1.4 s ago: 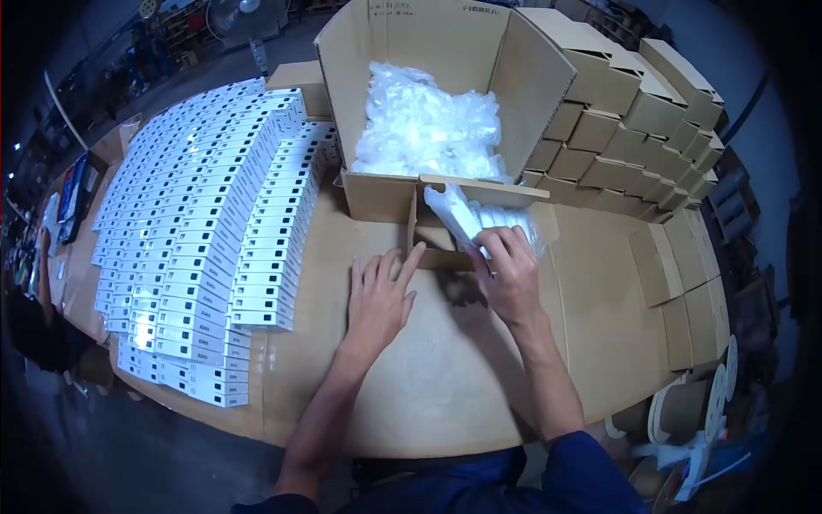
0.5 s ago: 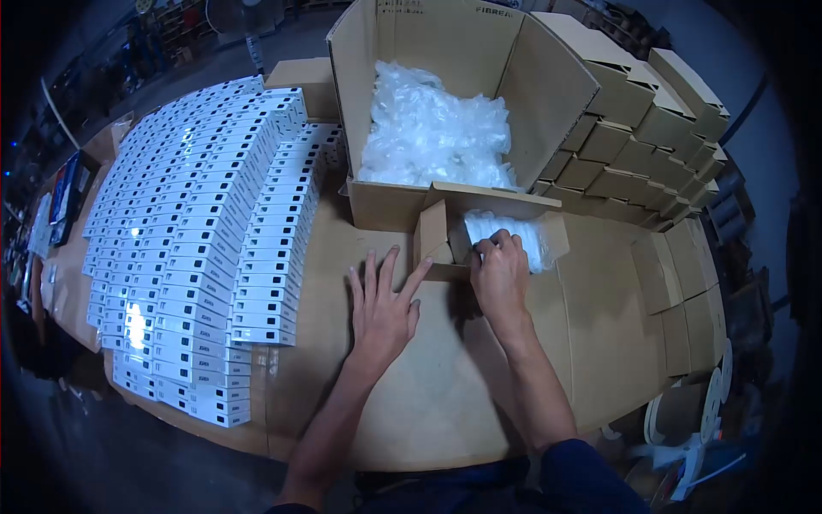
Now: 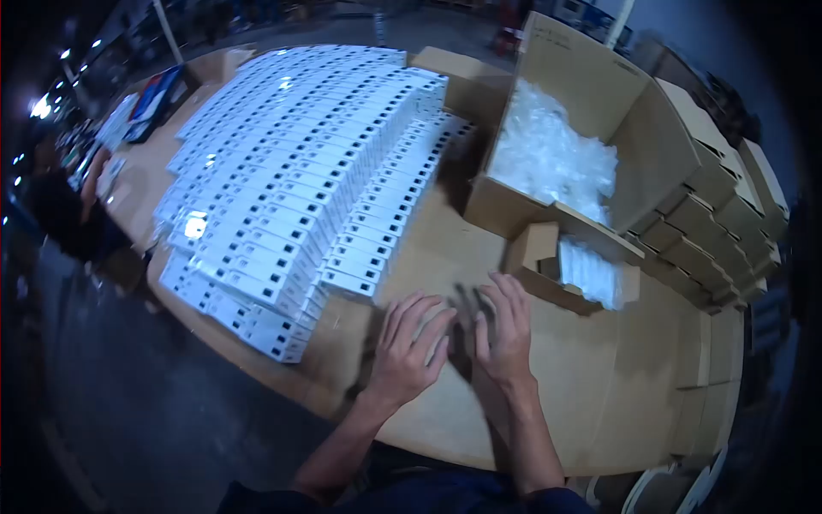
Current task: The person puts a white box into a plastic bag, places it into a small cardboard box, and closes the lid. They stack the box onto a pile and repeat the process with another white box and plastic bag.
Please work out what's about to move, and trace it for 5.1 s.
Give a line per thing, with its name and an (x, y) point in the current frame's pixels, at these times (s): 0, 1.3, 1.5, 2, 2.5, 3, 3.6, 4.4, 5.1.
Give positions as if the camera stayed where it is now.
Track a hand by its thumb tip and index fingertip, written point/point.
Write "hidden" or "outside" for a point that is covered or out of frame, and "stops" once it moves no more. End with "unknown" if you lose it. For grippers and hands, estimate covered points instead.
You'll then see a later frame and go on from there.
white box with red logo: (348, 284) (449, 308) (532, 272) (610, 170) (600, 196) (583, 307) (546, 360) (553, 359) (550, 367)
clear plastic bag: hidden hidden hidden hidden (591, 215) (554, 336) (536, 373) (543, 363) (513, 362)
left hand: (440, 340)/(451, 310) (443, 341)/(460, 331) (526, 312)/(546, 283) (528, 153)/(524, 147) (592, 182)/(587, 185) (533, 299)/(516, 302) (524, 366)/(530, 354) (542, 370)/(545, 360) (486, 298)/(483, 278)
right hand: (482, 317)/(486, 287) (503, 325)/(496, 271) (552, 278)/(541, 262) (611, 173)/(606, 162) (590, 214)/(599, 212) (587, 328)/(578, 334) (572, 368)/(561, 363) (544, 383)/(550, 375) (542, 390)/(542, 387)

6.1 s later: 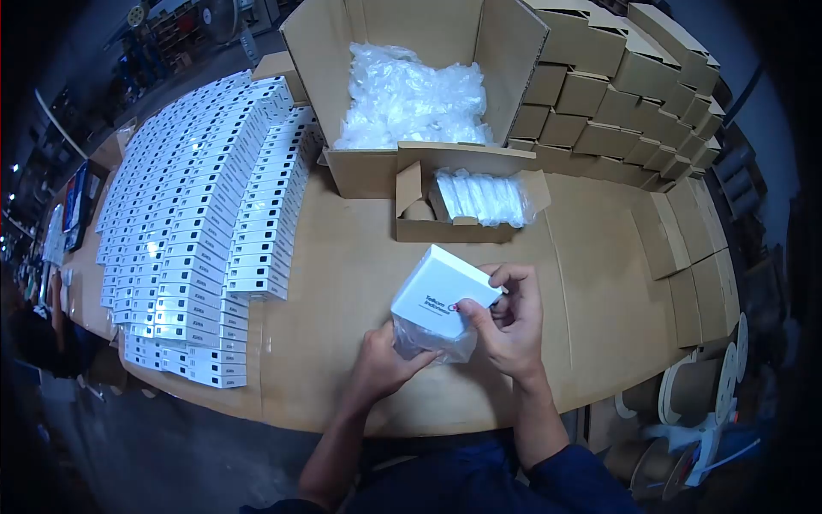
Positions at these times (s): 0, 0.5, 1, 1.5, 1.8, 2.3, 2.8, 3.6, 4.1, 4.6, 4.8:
white box with red logo: (444, 294) (449, 306) (433, 316) (421, 299) (419, 302) (421, 319) (423, 323) (430, 318) (428, 317) (436, 323) (433, 327)
clear plastic bag: (430, 334) (439, 338) (432, 365) (421, 349) (416, 350) (421, 321) (415, 322) (423, 318) (420, 317) (424, 322) (428, 328)
left hand: (438, 353)/(423, 323) (443, 353)/(430, 321) (396, 320)/(419, 313) (380, 302)/(402, 288) (376, 309)/(399, 292) (384, 307)/(378, 273) (373, 300)/(367, 286) (407, 316)/(417, 303) (397, 306)/(408, 305) (407, 322)/(406, 288) (417, 337)/(424, 318)
right hand: (461, 304)/(491, 283) (463, 298)/(478, 280) (450, 290)/(457, 283) (458, 317)/(452, 307) (452, 320)/(448, 312) (457, 307)/(455, 307) (430, 351)/(444, 291) (450, 318)/(444, 314) (440, 342)/(431, 327) (445, 336)/(442, 313) (447, 338)/(441, 314)

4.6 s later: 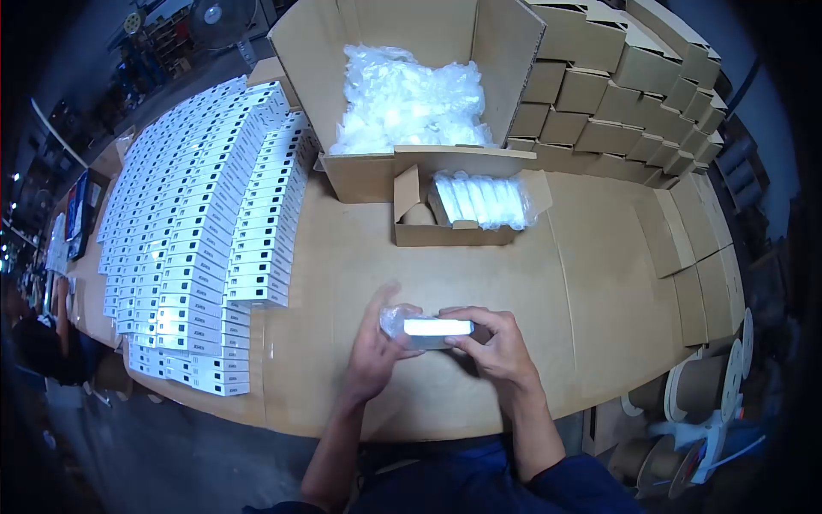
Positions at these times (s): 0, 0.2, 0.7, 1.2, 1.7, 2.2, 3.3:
white box with red logo: (435, 330) (433, 334) (426, 304) (438, 186) (429, 193) (418, 198) (418, 198)
clear plastic bag: (424, 329) (428, 336) (420, 301) (442, 181) (431, 189) (421, 196) (421, 196)
white box with red logo: (256, 294) (256, 294) (256, 294) (256, 294) (256, 294) (256, 294) (282, 327)
left hand: (406, 330)/(405, 295) (418, 344)/(424, 324) (416, 324)/(410, 276) (397, 274)/(400, 223) (404, 273)/(393, 222) (397, 283)/(384, 232) (282, 353)/(275, 335)
right hand: (446, 342)/(442, 319) (447, 345)/(441, 321) (457, 322)/(456, 309) (456, 212)/(465, 203) (436, 209)/(441, 205) (436, 239)/(443, 199) (313, 300)/(286, 257)

